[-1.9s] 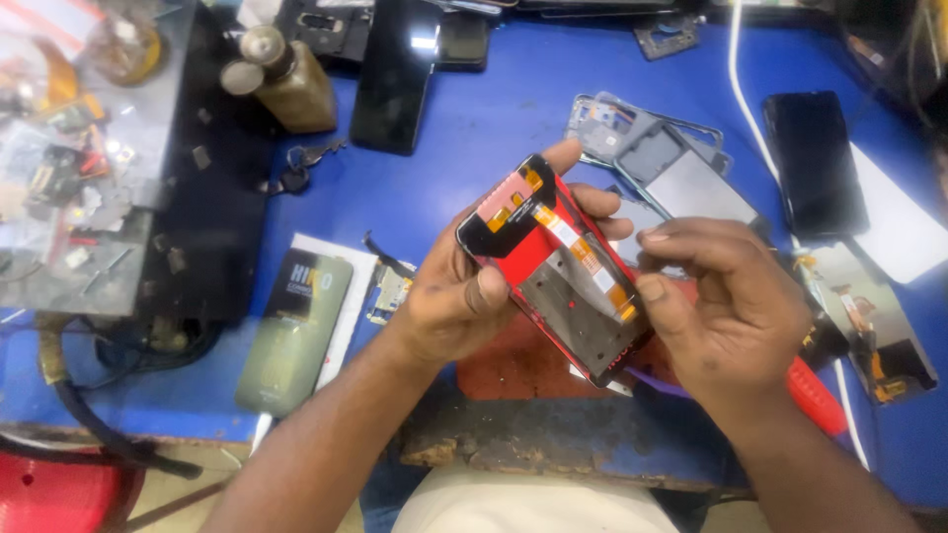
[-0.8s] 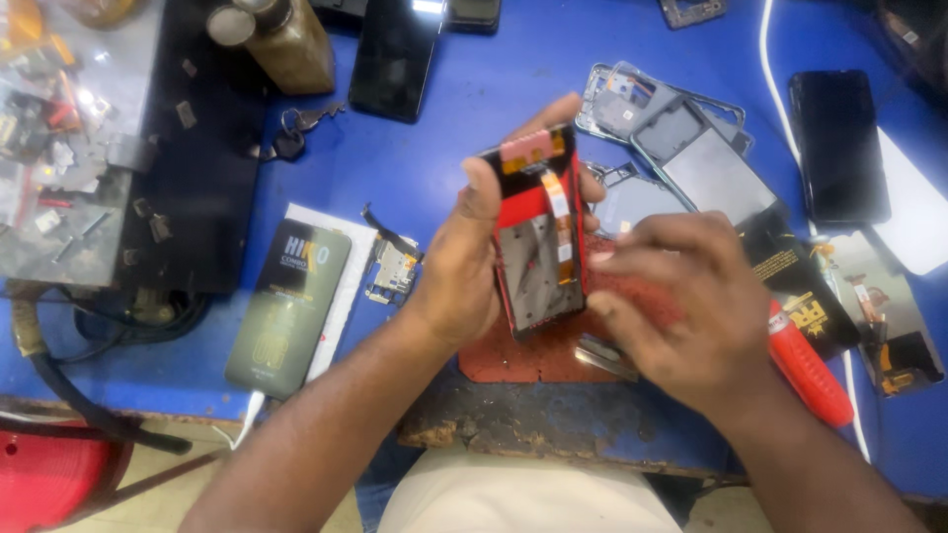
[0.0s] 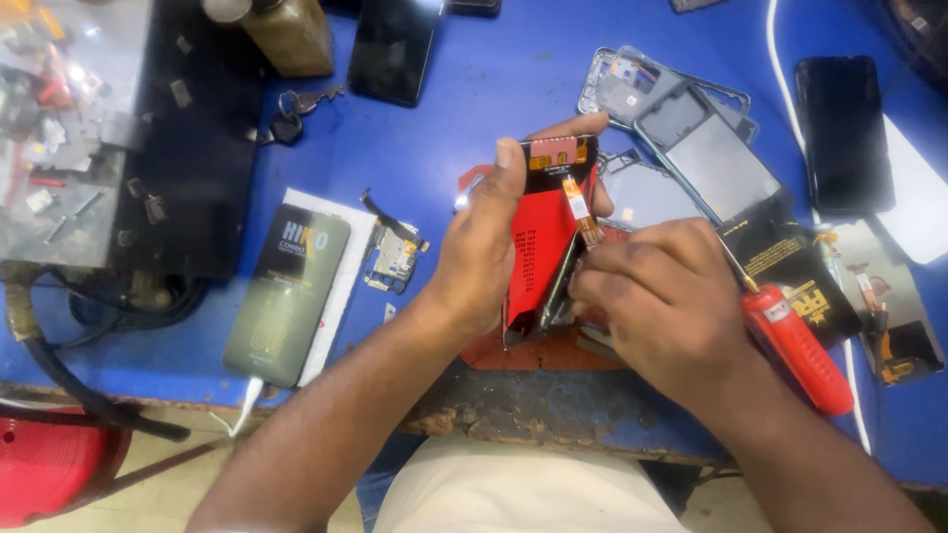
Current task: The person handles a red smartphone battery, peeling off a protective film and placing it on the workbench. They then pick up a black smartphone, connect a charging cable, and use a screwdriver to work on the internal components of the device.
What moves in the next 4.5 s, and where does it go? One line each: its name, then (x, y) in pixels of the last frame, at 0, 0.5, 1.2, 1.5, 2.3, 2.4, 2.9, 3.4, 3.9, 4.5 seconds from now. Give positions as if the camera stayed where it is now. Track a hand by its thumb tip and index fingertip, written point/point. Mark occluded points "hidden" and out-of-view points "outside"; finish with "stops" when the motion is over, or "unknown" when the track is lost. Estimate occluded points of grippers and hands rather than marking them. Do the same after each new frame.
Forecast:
red-backed phone display panel: (545, 237) (538, 245) (528, 256) (531, 262) (536, 251) (537, 250) (539, 252) (536, 254) (534, 253) (450, 173)
silver protective film: (560, 289) (561, 311) (574, 332) (588, 336) (584, 324) (585, 323) (583, 326) (581, 329) (579, 327) (602, 308)
left hand: (496, 139)/(597, 121) (493, 129)/(599, 125) (501, 128)/(596, 152) (513, 136)/(600, 165) (566, 193)/(581, 177) (567, 195)/(580, 174) (565, 192)/(579, 169) (566, 193)/(581, 164) (558, 188)/(581, 159) (432, 95)/(469, 86)
right hand: (582, 295)/(583, 282) (596, 305)/(593, 292) (598, 296)/(593, 292) (623, 299)/(626, 299) (603, 278)/(581, 262) (603, 291)/(585, 263) (601, 288)/(589, 273) (608, 296)/(584, 271) (606, 285)/(587, 273) (645, 272)/(626, 250)

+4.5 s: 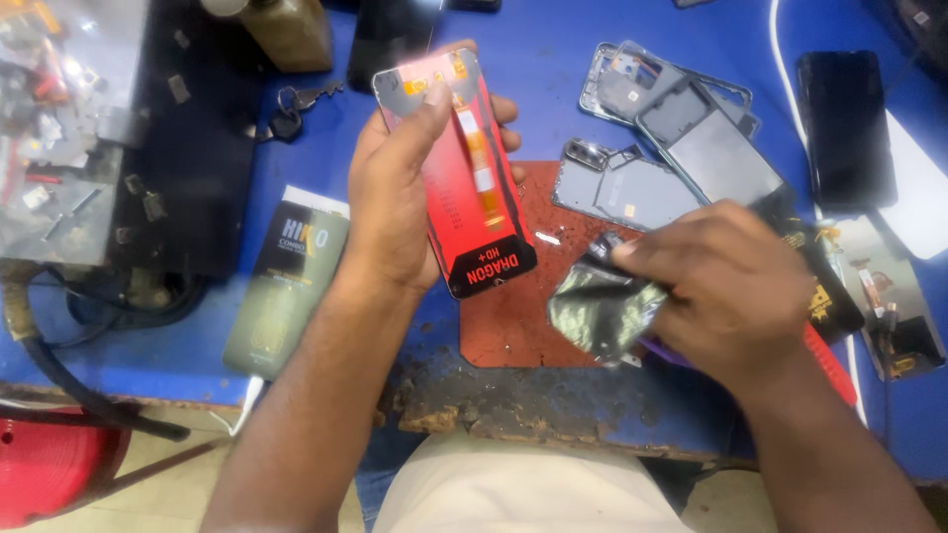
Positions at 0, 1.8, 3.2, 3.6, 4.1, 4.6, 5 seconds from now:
red-backed phone display panel: (453, 170) (537, 228) (639, 187) (640, 187) (634, 192) (639, 193) (671, 162)
left hand: (436, 93)/(472, 85) (462, 105)/(591, 80) (599, 236)/(610, 211) (604, 237)/(617, 216) (604, 217)/(627, 217) (581, 196)/(627, 219) (574, 200)/(606, 213)
right hand: (646, 267)/(628, 246) (844, 138)/(842, 133) (661, 193)/(656, 155) (664, 189)/(657, 146) (670, 181)/(655, 140) (677, 175)/(655, 139) (710, 154)/(700, 126)

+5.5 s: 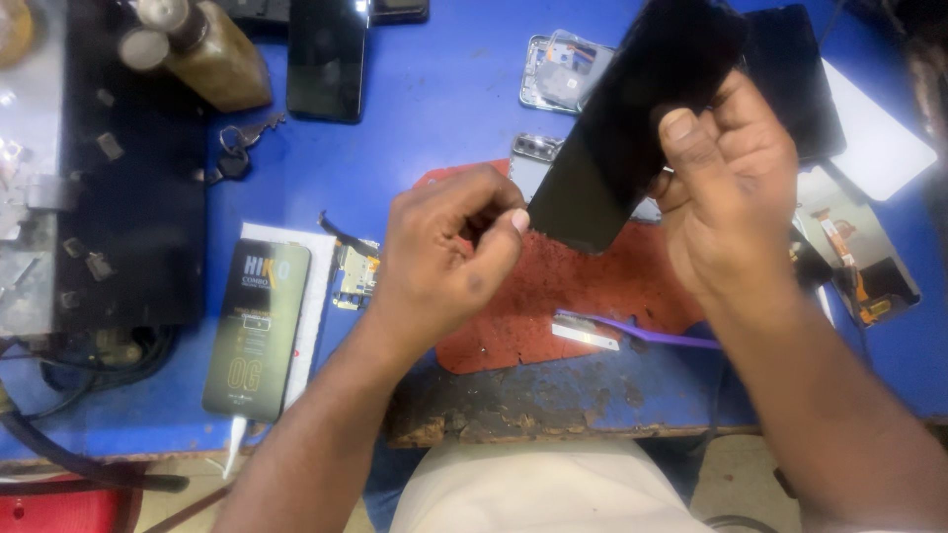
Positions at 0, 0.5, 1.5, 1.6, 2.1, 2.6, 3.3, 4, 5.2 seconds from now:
red-backed phone display panel: (637, 121) (621, 128) (586, 175) (581, 180) (550, 166) (548, 164) (566, 177) (569, 165) (561, 164)
left hand: (512, 215)/(508, 221) (485, 204)/(479, 216) (536, 209)/(547, 186) (532, 210)/(547, 162) (419, 117)/(517, 159) (405, 134)/(482, 153) (498, 172)/(514, 163) (497, 179)/(494, 128) (476, 192)/(481, 117)
right hand: (675, 113)/(668, 82) (660, 122)/(651, 84) (618, 159)/(608, 111) (624, 153)/(614, 97) (612, 171)/(621, 145) (631, 166)/(620, 129) (610, 178)/(631, 153) (628, 159)/(633, 135) (641, 153)/(626, 121)

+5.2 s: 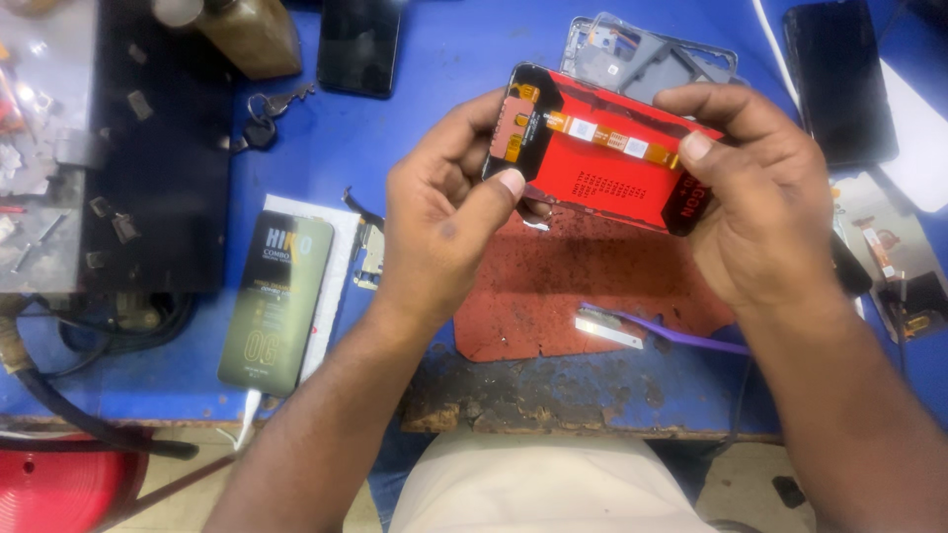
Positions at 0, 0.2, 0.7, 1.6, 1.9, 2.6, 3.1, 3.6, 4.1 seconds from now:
red-backed phone display panel: (604, 150) (604, 152) (601, 194) (589, 184) (607, 154) outside outside outside outside
left hand: (515, 174)/(525, 94) (516, 174)/(526, 94) (540, 166)/(535, 128) (535, 152)/(521, 104) (523, 124)/(493, 49) (543, 107)/(547, 58) (550, 111)/(558, 72) (552, 116)/(561, 82) (550, 112)/(562, 81)
right hand: (691, 142)/(677, 107) (691, 138)/(676, 115) (650, 172)/(659, 115) (655, 174)/(644, 126) (731, 143)/(721, 107) outside outside outside outside

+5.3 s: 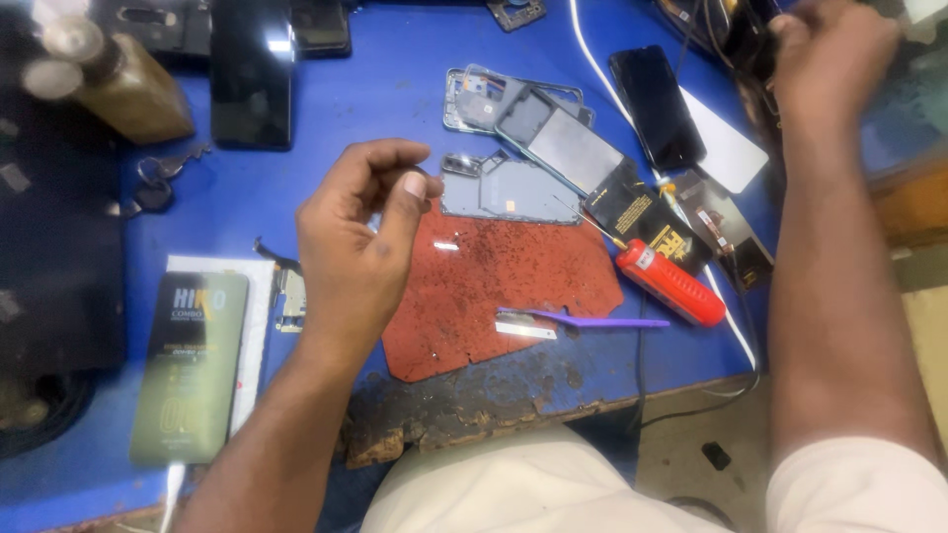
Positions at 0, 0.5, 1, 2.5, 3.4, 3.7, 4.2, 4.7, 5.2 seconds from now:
purple toothbrush: (584, 320) (584, 320) (614, 296) (621, 321) stops
smartphone with HIKO-branded screen film: (190, 367) (190, 367) (190, 367) (190, 367) (190, 367) (190, 367) (190, 367) (125, 400) (1, 522)
left hand: (416, 177)/(422, 155) (398, 177)/(402, 152) (397, 187)/(397, 163) (251, 362)/(264, 330) (304, 365)/(317, 335) (310, 348)/(316, 320) (203, 366)/(149, 340) (206, 385)/(95, 351) (96, 465)/(53, 405)
right hand: (789, 24)/(799, 8) (608, 228)/(600, 203) (637, 306)/(625, 281) (391, 475)/(381, 367) (462, 397)/(443, 385) (527, 346)/(522, 339) (522, 370)/(500, 365) (512, 378)/(489, 372) (450, 429)/(432, 416)

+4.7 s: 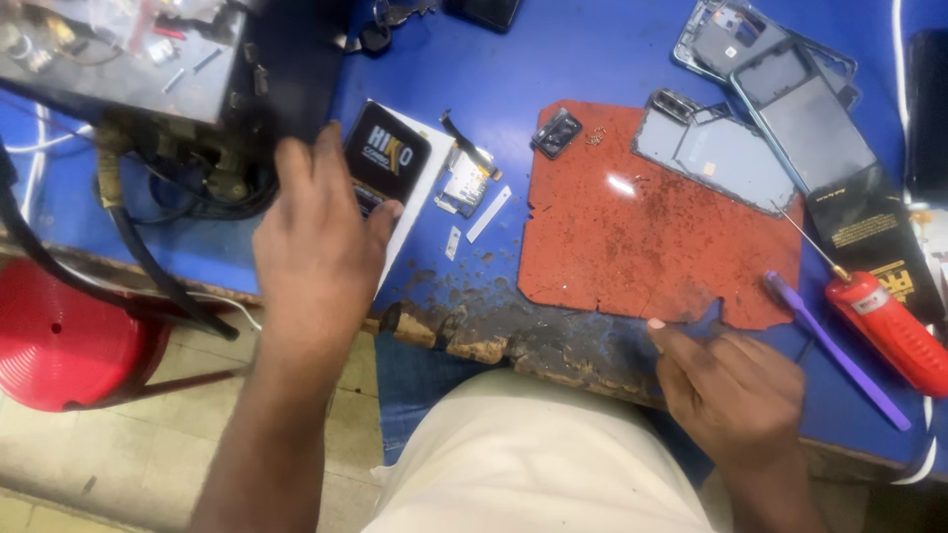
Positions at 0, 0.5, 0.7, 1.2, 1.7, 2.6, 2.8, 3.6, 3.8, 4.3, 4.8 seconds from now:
smartphone with HIKO-branded screen film: (363, 192) (320, 234) (313, 264) (339, 294) (345, 291) (360, 279) stops
left hand: (399, 213)/(335, 141) (340, 235)/(320, 168) (322, 250)/(319, 183) (334, 271)/(349, 217) (342, 271)/(352, 224) (357, 268)/(361, 217) (349, 259)/(358, 210) (339, 252)/(355, 206) stops
right hand: (674, 340)/(661, 322) (601, 355)/(595, 336) (517, 328)/(505, 306) (408, 298)/(410, 299) (413, 297)/(422, 299) (430, 287)/(437, 289) stops

